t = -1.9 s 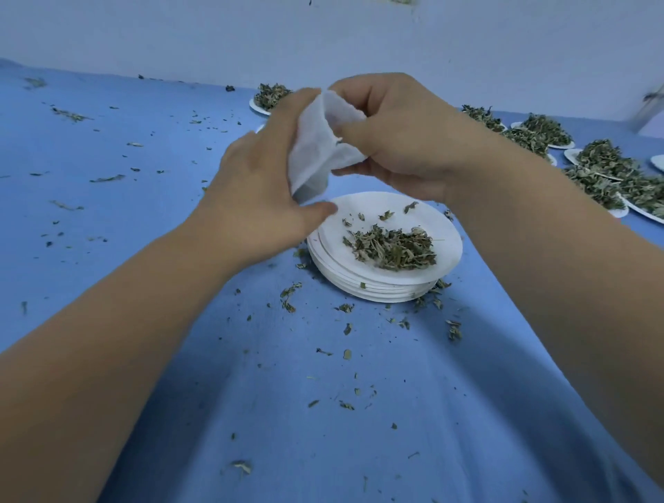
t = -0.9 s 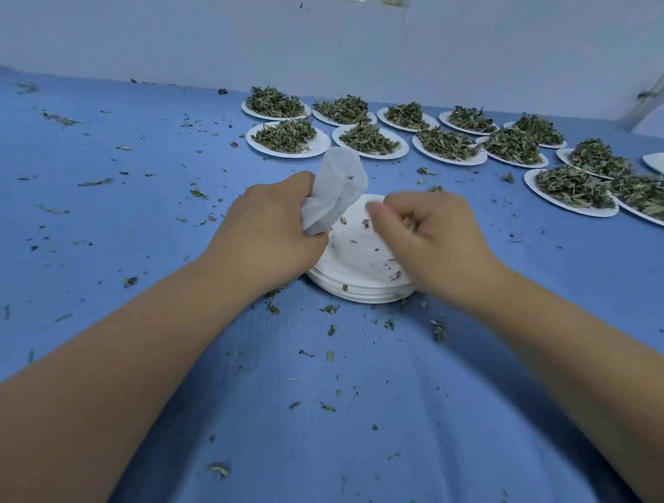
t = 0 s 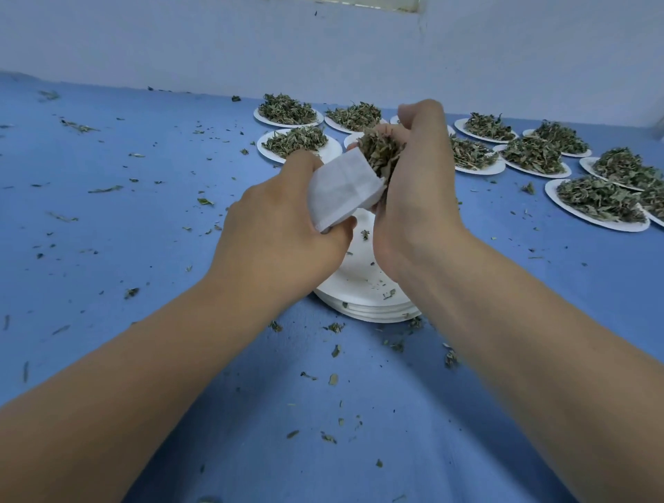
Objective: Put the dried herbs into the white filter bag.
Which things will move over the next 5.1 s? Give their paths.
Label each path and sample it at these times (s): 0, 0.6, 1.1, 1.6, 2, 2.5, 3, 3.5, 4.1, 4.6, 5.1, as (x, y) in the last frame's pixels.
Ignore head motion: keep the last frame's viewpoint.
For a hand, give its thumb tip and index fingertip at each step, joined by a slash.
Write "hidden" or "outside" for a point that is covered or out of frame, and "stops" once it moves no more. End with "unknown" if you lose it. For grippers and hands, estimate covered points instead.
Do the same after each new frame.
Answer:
white filter bag: (342, 191) (328, 205) (332, 212) (332, 210) (319, 201) (309, 192) (321, 199) (298, 189) (298, 185) (307, 202) (337, 200)
bunch of dried herbs: (381, 154) (363, 191) (355, 186) (348, 196) (343, 204) (331, 183) (334, 192) (298, 167) hidden hidden hidden
left hand: (351, 215)/(324, 181) (331, 224)/(324, 185) (345, 226)/(334, 211) (339, 222)/(334, 226) (343, 216)/(336, 188) (336, 195)/(334, 182) (341, 200)/(342, 188) (314, 195)/(314, 206) (319, 185)/(300, 196) (339, 201)/(327, 152) (355, 222)/(364, 130)
right hand: (385, 124)/(371, 144) (358, 208)/(342, 194) (351, 211)/(356, 194) (352, 200)/(337, 209) (365, 192)/(376, 189) (344, 263)/(379, 284) (383, 53)/(393, 134) (309, 140)/(301, 139) (277, 160)/(303, 162) (318, 203)/(311, 190) (332, 210)/(340, 183)

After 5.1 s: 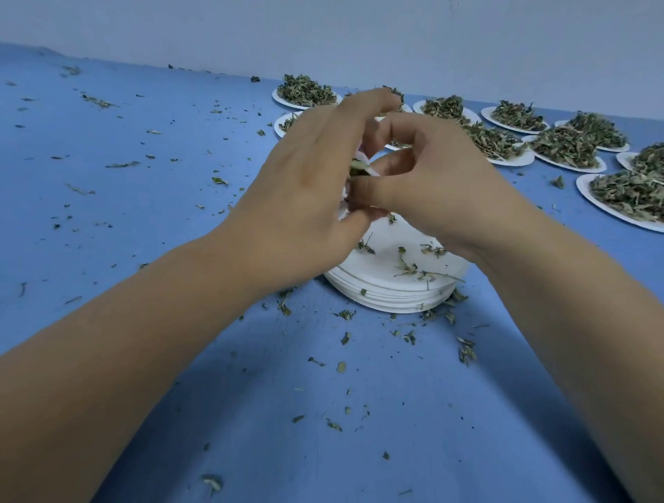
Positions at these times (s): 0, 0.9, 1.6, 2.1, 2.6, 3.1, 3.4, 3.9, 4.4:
white filter bag: (355, 181) (387, 180) (380, 172) (370, 170) (356, 168) (330, 168) (329, 178) (324, 205) (329, 223)
bunch of dried herbs: hidden (397, 171) (379, 174) (367, 176) hidden hidden hidden hidden hidden
left hand: (373, 205)/(388, 106) (388, 190)/(374, 200) (361, 167)/(356, 176) (350, 156)/(345, 166) (351, 169)/(343, 177) (312, 169)/(299, 171) (318, 161)/(299, 168) (343, 214)/(365, 186) (346, 223)/(361, 212)
right hand: (348, 192)/(359, 164) (395, 177)/(403, 180) (365, 177)/(383, 181) (372, 181)/(378, 171) (360, 168)/(368, 154) (330, 172)/(344, 164) (324, 160)/(340, 151) (351, 254)/(355, 249) (386, 184)/(397, 208)

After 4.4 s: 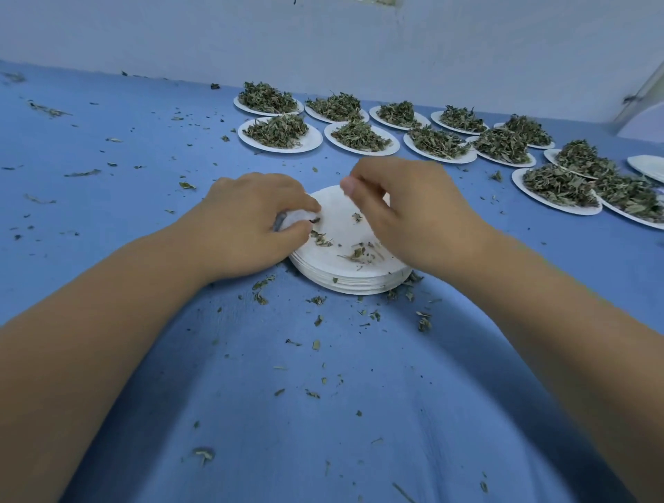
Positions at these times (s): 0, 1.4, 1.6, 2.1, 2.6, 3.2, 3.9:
white filter bag: (297, 219) (295, 166) (298, 172) (274, 155) (290, 163) (285, 173) (287, 184)
left hand: (312, 217)/(325, 208) (285, 191)/(299, 150) (316, 194)/(307, 150) (308, 167)/(293, 159) (310, 183)/(295, 176) (320, 201)/(304, 173) (331, 218)/(320, 172)
right hand: (344, 180)/(356, 202) (358, 141)/(384, 183) (322, 119)/(347, 156) (321, 141)/(311, 154) (305, 130)/(297, 138) (293, 144)/(290, 145) (300, 153)/(298, 162)

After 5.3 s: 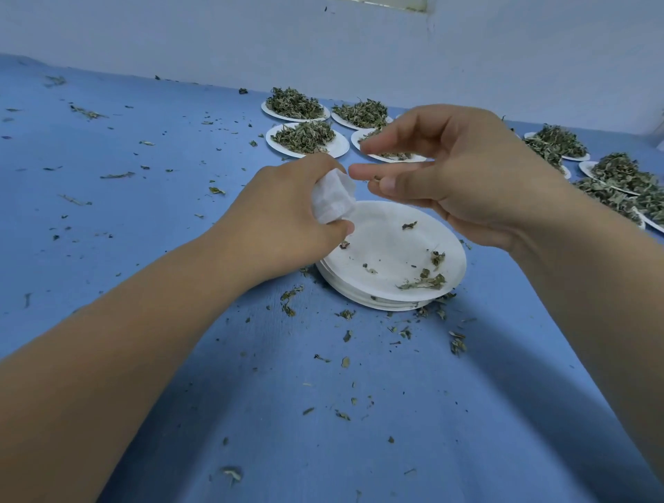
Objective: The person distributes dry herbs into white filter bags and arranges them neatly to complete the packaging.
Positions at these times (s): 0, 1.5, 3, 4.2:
white filter bag: (332, 197) (357, 233) outside outside
left hand: (354, 219)/(345, 179) (347, 236)/(350, 233) outside outside
right hand: (384, 193)/(375, 153) (444, 287)/(433, 274) outside outside

